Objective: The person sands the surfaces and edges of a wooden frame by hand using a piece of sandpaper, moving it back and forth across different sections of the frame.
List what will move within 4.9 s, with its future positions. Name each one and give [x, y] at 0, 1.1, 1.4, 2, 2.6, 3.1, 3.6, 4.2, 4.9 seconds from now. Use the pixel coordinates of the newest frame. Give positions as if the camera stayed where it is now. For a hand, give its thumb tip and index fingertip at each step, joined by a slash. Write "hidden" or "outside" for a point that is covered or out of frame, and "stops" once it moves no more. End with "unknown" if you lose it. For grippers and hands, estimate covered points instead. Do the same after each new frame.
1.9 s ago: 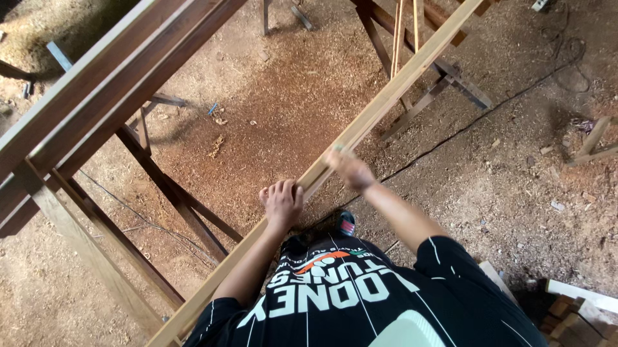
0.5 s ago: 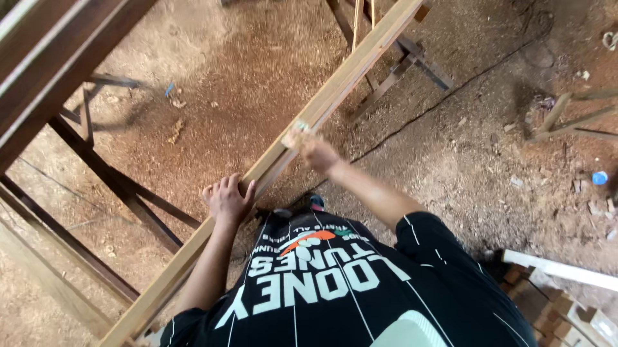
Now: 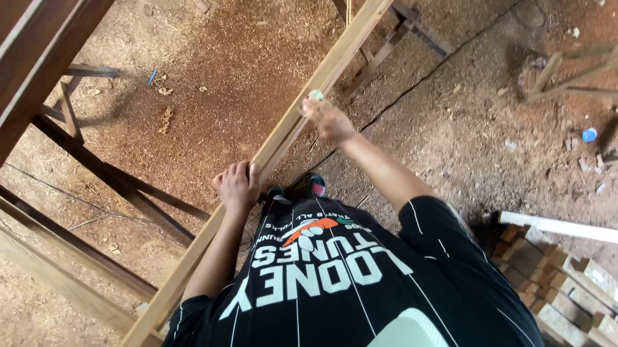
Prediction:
pale green sandpaper piece: [313, 99] [276, 128] [306, 80] [310, 82] [307, 92] [330, 67] [350, 36] [353, 35] [356, 38]
left hand: [253, 167]/[247, 165] [254, 175]/[245, 164] [255, 172]/[246, 161] [258, 175]/[245, 161] [262, 179]/[246, 158] [301, 126]/[283, 99] [314, 111]/[300, 87] stops
right hand: [316, 106]/[303, 104] [278, 134]/[274, 135] [294, 89]/[292, 92] [301, 90]/[297, 92] [304, 105]/[295, 105] [323, 78]/[318, 87] [342, 46]/[337, 56] [349, 43]/[342, 49] [353, 43]/[342, 49]

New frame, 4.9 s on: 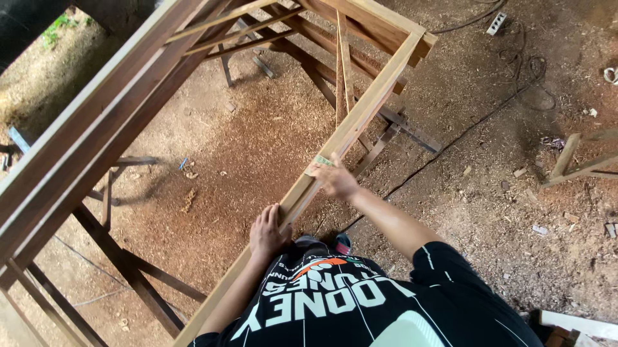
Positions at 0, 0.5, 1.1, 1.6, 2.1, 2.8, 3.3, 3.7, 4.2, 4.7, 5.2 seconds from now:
pale green sandpaper piece: [320, 164] [312, 165] [317, 161] [329, 145] [348, 129] [382, 85] [387, 76] [375, 90] [366, 93] [364, 88] [381, 80]
left hand: [289, 226]/[274, 202] [286, 226]/[274, 202] [288, 230]/[274, 202] [290, 211]/[272, 191] [321, 156]/[309, 142] [326, 149]/[314, 150] [329, 151]/[315, 151] [330, 147]/[316, 150] [327, 147]/[317, 155] [327, 146]/[318, 149] [365, 109]/[354, 102]
right hand: [316, 169]/[309, 172] [315, 172]/[304, 175] [310, 167]/[305, 169] [320, 155]/[314, 160] [343, 137]/[334, 139] [373, 93]/[366, 97] [379, 84]/[373, 92] [371, 99]/[358, 103] [362, 95]/[356, 106] [358, 91]/[352, 101] [382, 79]/[379, 94]

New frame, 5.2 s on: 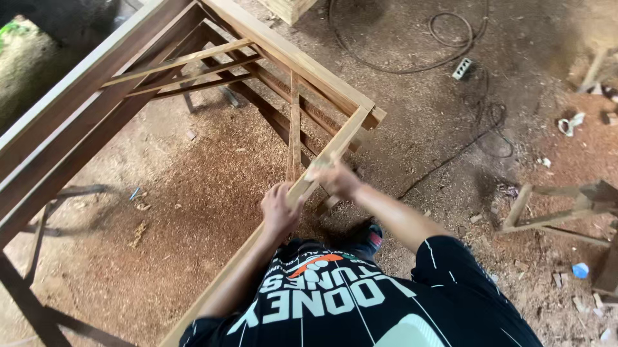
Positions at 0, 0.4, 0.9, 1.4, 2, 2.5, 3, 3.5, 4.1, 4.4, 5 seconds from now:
pale green sandpaper piece: [318, 167] [338, 146] [350, 133] [365, 116] [366, 101] [371, 94] [376, 88] [375, 84] [368, 88] [348, 79] [358, 81]
left hand: [299, 199]/[290, 186] [315, 156]/[308, 156] [315, 152]/[303, 160] [316, 149]/[306, 161] [316, 150]/[307, 162] [316, 148]/[305, 157] [314, 146]/[307, 158] [314, 147]/[306, 161] [314, 147]/[307, 163] [302, 147]/[300, 158] [297, 147]/[295, 163]
right hand: [319, 167]/[316, 180] [335, 151]/[330, 159] [351, 132]/[342, 141] [366, 116]/[362, 129] [366, 108]/[360, 114] [368, 100]/[361, 99] [374, 97]/[366, 96] [376, 94]/[368, 88] [370, 97]/[363, 96] [353, 89]/[344, 87] [363, 86]/[356, 89]

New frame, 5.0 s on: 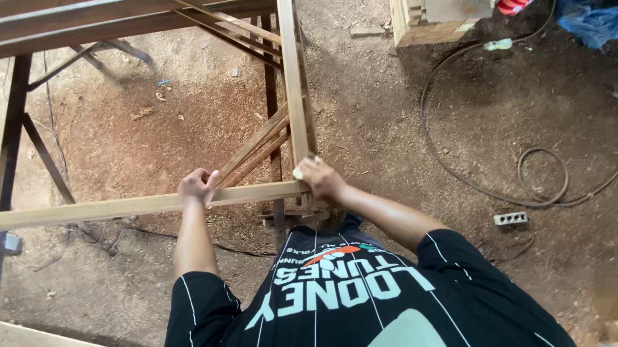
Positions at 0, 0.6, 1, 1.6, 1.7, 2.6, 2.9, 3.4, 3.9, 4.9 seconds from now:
pale green sandpaper piece: [305, 167] [309, 159] [307, 153] [304, 147] [303, 137] [300, 112] [292, 78] [296, 70] [299, 73] [288, 2]
left hand: [217, 172]/[209, 182] [208, 175]/[199, 177] [211, 177]/[199, 173] [208, 175]/[195, 169] [209, 175]/[197, 170] [204, 175]/[198, 174] [245, 113]/[242, 112] [310, 112]/[285, 99] [309, 115]/[285, 98] [309, 103]/[285, 99]
right hand: [303, 175]/[298, 173] [314, 163]/[307, 164] [315, 153]/[307, 155] [312, 148]/[302, 152] [310, 136]/[301, 139] [309, 114]/[301, 114] [297, 81]/[293, 84] [301, 75]/[297, 77] [307, 73]/[301, 78] [294, 12]/[294, 15]

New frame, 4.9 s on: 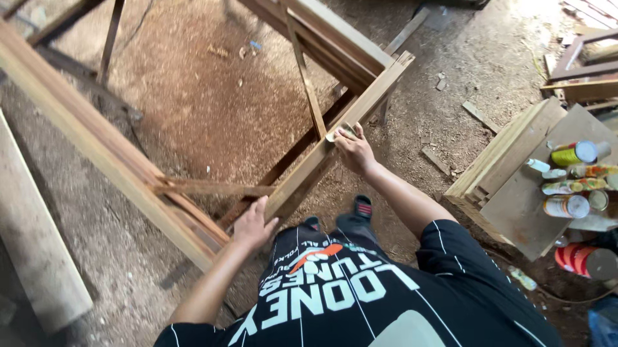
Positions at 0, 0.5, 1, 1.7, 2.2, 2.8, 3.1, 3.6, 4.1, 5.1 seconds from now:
pale green sandpaper piece: [340, 132] [337, 133] [330, 151] [348, 138] [385, 92] [381, 89] [384, 86] [392, 83] [388, 74] [362, 48]
left hand: [276, 220]/[264, 196] [304, 167]/[289, 159] [296, 163]/[289, 174] [295, 162]/[289, 173] [296, 161]/[291, 172] [296, 162]/[291, 172] [296, 160]/[292, 172] [293, 157]/[291, 169] [294, 159]/[293, 169] [358, 93]/[353, 96]
right hand: [336, 143]/[335, 145] [339, 138]/[337, 142] [335, 158]/[331, 160] [352, 137]/[350, 144] [392, 107]/[374, 98] [393, 96]/[382, 82] [394, 92]/[384, 78] [400, 90]/[391, 72] [396, 85]/[389, 65] [373, 56]/[360, 43]

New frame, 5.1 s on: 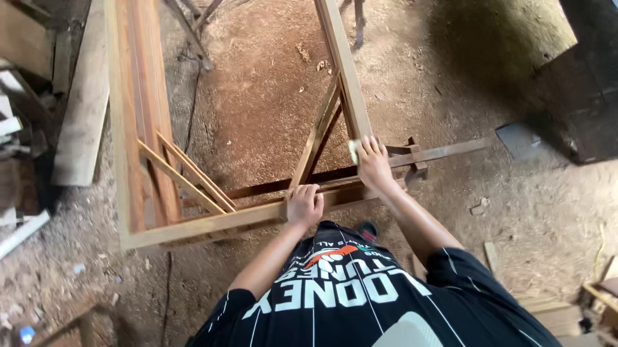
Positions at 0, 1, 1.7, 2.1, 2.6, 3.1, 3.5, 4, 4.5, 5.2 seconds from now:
pale green sandpaper piece: [358, 149] [359, 143] [360, 139] [370, 171] [372, 182] [383, 166] [395, 115] [377, 123] [374, 127] [367, 101]
left hand: [316, 191]/[314, 189] [321, 190]/[314, 195] [320, 194]/[314, 197] [320, 195]/[314, 198] [322, 187]/[319, 194] [346, 171]/[346, 175] [347, 171]/[348, 176] [344, 171]/[346, 176] [346, 170]/[347, 175] [376, 164]/[351, 153]
right hand: [364, 163]/[360, 144] [368, 153]/[359, 139] [360, 149]/[360, 138] [377, 183]/[374, 170] [379, 201]/[371, 185] [390, 185]/[373, 175] [400, 118]/[385, 121] [379, 135]/[371, 128] [378, 141]/[371, 133] [367, 121]/[359, 112]

